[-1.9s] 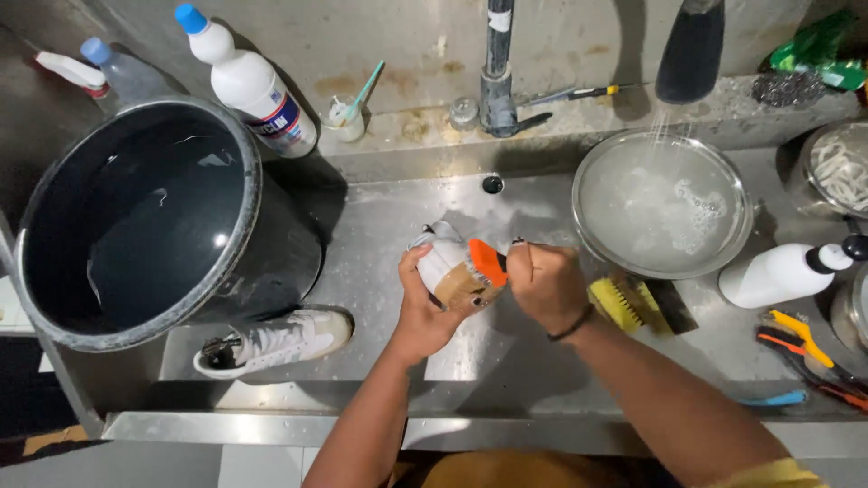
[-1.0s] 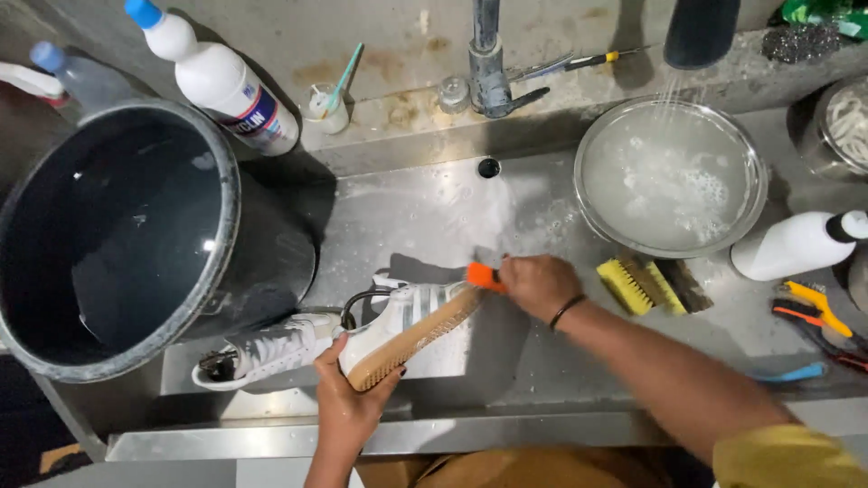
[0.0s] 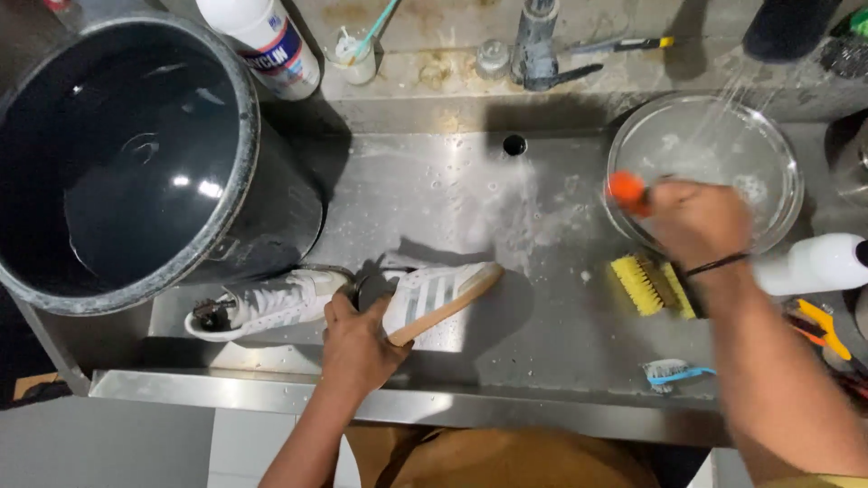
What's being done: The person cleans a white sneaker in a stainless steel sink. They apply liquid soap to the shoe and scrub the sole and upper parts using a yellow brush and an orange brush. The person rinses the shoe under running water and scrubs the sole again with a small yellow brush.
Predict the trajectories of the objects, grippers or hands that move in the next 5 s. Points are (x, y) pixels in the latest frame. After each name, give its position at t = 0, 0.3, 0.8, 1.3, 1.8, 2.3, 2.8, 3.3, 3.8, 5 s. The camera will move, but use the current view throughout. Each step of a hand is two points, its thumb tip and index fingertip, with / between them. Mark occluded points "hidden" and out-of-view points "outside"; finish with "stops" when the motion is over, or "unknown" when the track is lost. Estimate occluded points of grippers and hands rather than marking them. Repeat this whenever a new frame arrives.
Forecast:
orange scrub brush with black grip: (648, 201) (495, 284) (501, 267) (508, 270) (496, 280) (696, 186) (478, 262) (471, 294) (502, 248) (490, 276)
left hand: (406, 347)/(390, 293) (397, 356)/(395, 298) (404, 366)/(394, 307) (410, 367)/(399, 309) (415, 369)/(403, 311) (402, 346)/(396, 300) (414, 340)/(405, 292) (412, 345)/(401, 291) (401, 344)/(398, 298) (391, 350)/(381, 305)
right hand: (664, 197)/(676, 220) (500, 272)/(510, 284) (507, 258)/(519, 268) (517, 260)/(532, 275) (505, 261)/(522, 286) (712, 174)/(719, 204) (485, 239)/(512, 261) (473, 272)/(505, 287) (509, 229)/(532, 250) (498, 265)/(510, 279)

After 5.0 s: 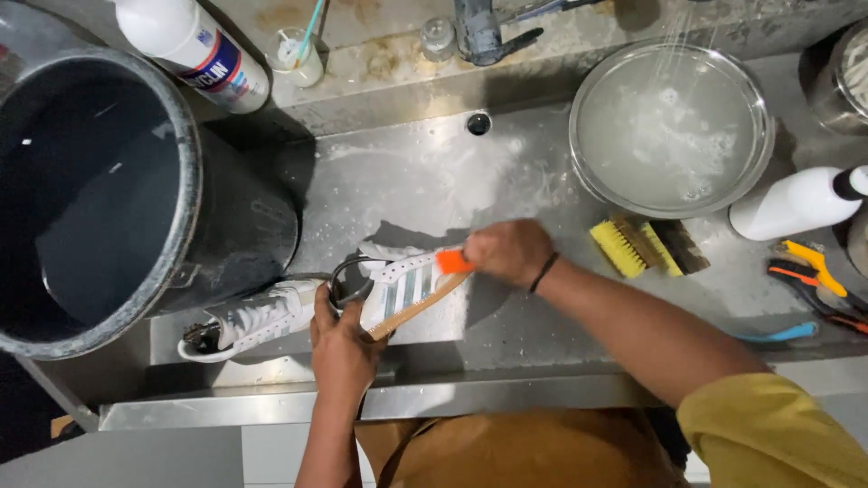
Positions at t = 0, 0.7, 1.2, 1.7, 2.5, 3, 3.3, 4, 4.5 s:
white sneaker with blue-grey stripes and gum sole: (403, 287) (412, 266) (417, 283) (418, 290) (373, 247) (388, 258) (410, 251) (419, 248) (425, 248)
orange scrub brush with black grip: (469, 259) (498, 197) (484, 237) (645, 156) (571, 181) (519, 246) (467, 261) (489, 283) (520, 292)
left hand: (380, 345)/(364, 302) (438, 299)/(397, 237) (447, 308)/(412, 257) (471, 296)/(476, 262) (419, 255)/(419, 234) (388, 281)/(350, 235) (425, 273)/(395, 227) stops
right hand: (476, 248)/(490, 260) (493, 192)/(499, 194) (485, 216)/(502, 238) (658, 134)/(669, 170) (584, 182)/(595, 189) (524, 259)/(536, 253) (466, 271)/(486, 265) (486, 294)/(499, 281) (523, 302)/(540, 290)

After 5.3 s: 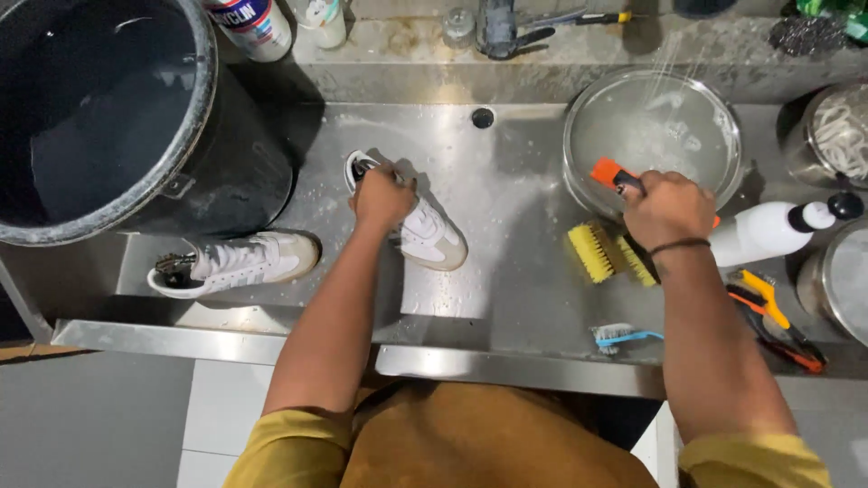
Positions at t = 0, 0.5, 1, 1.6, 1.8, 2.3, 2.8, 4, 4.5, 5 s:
white sneaker with blue-grey stripes and gum sole: (414, 217) (409, 223) (413, 226) (405, 226) (418, 252) (420, 257) (418, 259) (421, 252) (432, 213) (433, 210)
orange scrub brush with black grip: (629, 184) (457, 288) (461, 205) (579, 140) (644, 166) (480, 213) (451, 234) (623, 159) (493, 159) (461, 151)
left hand: (412, 183)/(401, 178) (392, 216)/(391, 208) (398, 211)/(398, 205) (389, 205)/(397, 189) (401, 233)/(416, 216) (406, 228)/(412, 221) (409, 225)/(411, 217) (420, 236)/(416, 238) (433, 255)/(419, 263) (437, 252)/(412, 219)
right hand: (632, 188)/(643, 193) (453, 274)/(477, 280) (453, 195)/(480, 196) (598, 138)/(593, 143) (655, 149)/(667, 172) (481, 204)/(497, 216) (454, 217)/(478, 236) (638, 141)/(644, 168) (507, 139)/(523, 177) (454, 153)/(464, 156)

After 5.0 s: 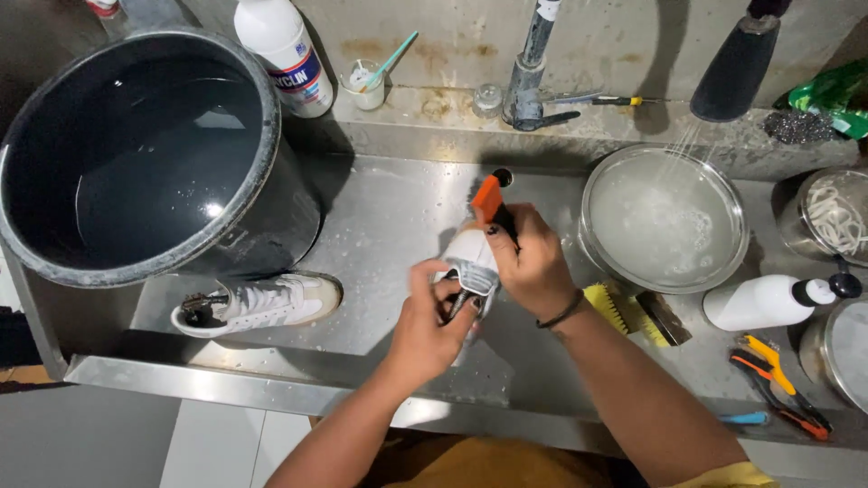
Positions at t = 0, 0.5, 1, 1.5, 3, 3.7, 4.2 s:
white sneaker with blue-grey stripes and gum sole: (469, 268) (442, 259) (447, 254) (442, 262) (471, 279) (448, 305) (469, 296)
orange scrub brush with black grip: (500, 217) (513, 292) (505, 278) (651, 227) (513, 286) (638, 231) (511, 296)
left hand: (470, 308)/(447, 274) (433, 290)/(425, 234) (430, 288)/(416, 238) (418, 259)/(427, 219) (513, 345)/(493, 318) (445, 329)/(448, 323) (443, 271)/(442, 314)
right hand: (495, 219)/(502, 221) (510, 304)/(522, 294) (495, 295)/(506, 277) (653, 222)/(663, 231) (506, 267)/(533, 286) (654, 214)/(661, 247) (505, 269)/(528, 309)

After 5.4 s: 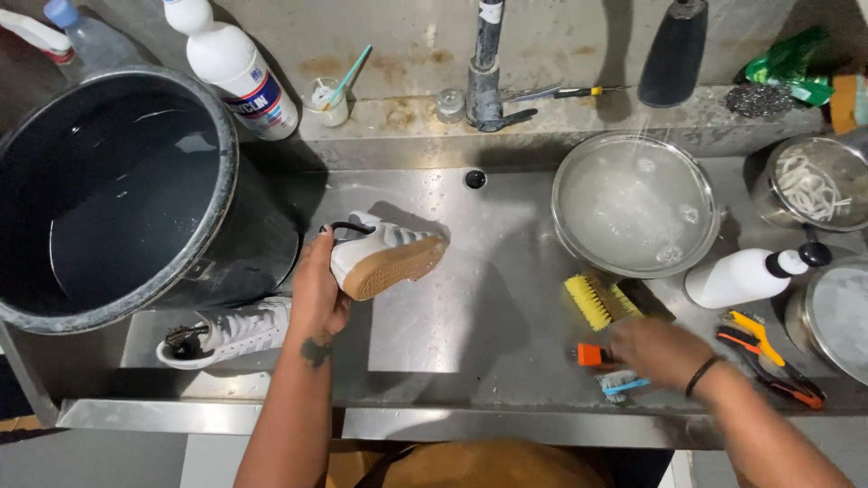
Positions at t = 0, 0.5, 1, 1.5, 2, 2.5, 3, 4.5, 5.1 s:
white sneaker with blue-grey stripes and gum sole: (387, 258) (453, 194) (448, 223) (445, 235) (437, 237) (458, 221) (463, 224) (430, 268) (433, 262)
orange scrub brush with black grip: (610, 357) (624, 328) stops
small yellow-handled brush: (758, 338) (758, 338) (758, 338) (758, 338) (758, 338) (758, 338) (758, 338) (757, 339) (672, 246)
left hand: (326, 227)/(338, 247) (408, 161)/(421, 165) (390, 192)/(408, 201) (377, 207)/(391, 205) (371, 219)/(388, 212) (354, 216)/(373, 204) (332, 224)/(357, 210) (389, 300)/(376, 238) (393, 289)/(390, 239)
right hand: (616, 352)/(630, 358) (527, 141)/(520, 147) (555, 173)/(552, 174) (606, 184)/(600, 178) (472, 191)/(463, 189) (559, 234)/(563, 205) (569, 235)/(572, 207) (772, 367)/(776, 357) (678, 270)/(686, 266)

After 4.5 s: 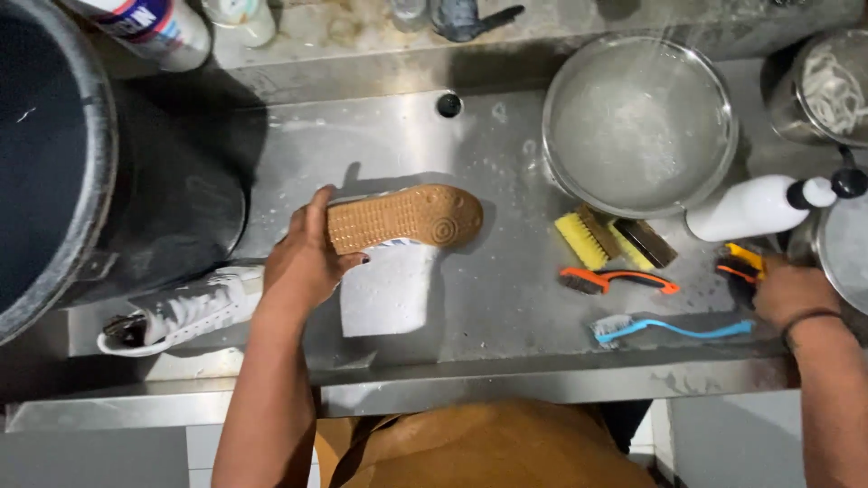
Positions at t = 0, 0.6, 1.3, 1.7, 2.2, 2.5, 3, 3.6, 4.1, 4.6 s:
small yellow-handled brush: (749, 259) (678, 172) (460, 217) (464, 232) (473, 233) (468, 214) (475, 219) stops
left hand: (358, 261)/(332, 190) (361, 249)/(350, 190) stops
right hand: (763, 288)/(767, 277) (685, 202)/(693, 196) (479, 243)/(472, 220) (492, 257)/(485, 245) (504, 256)/(489, 239) (489, 238)/(479, 223) (503, 249)/(491, 225) stops

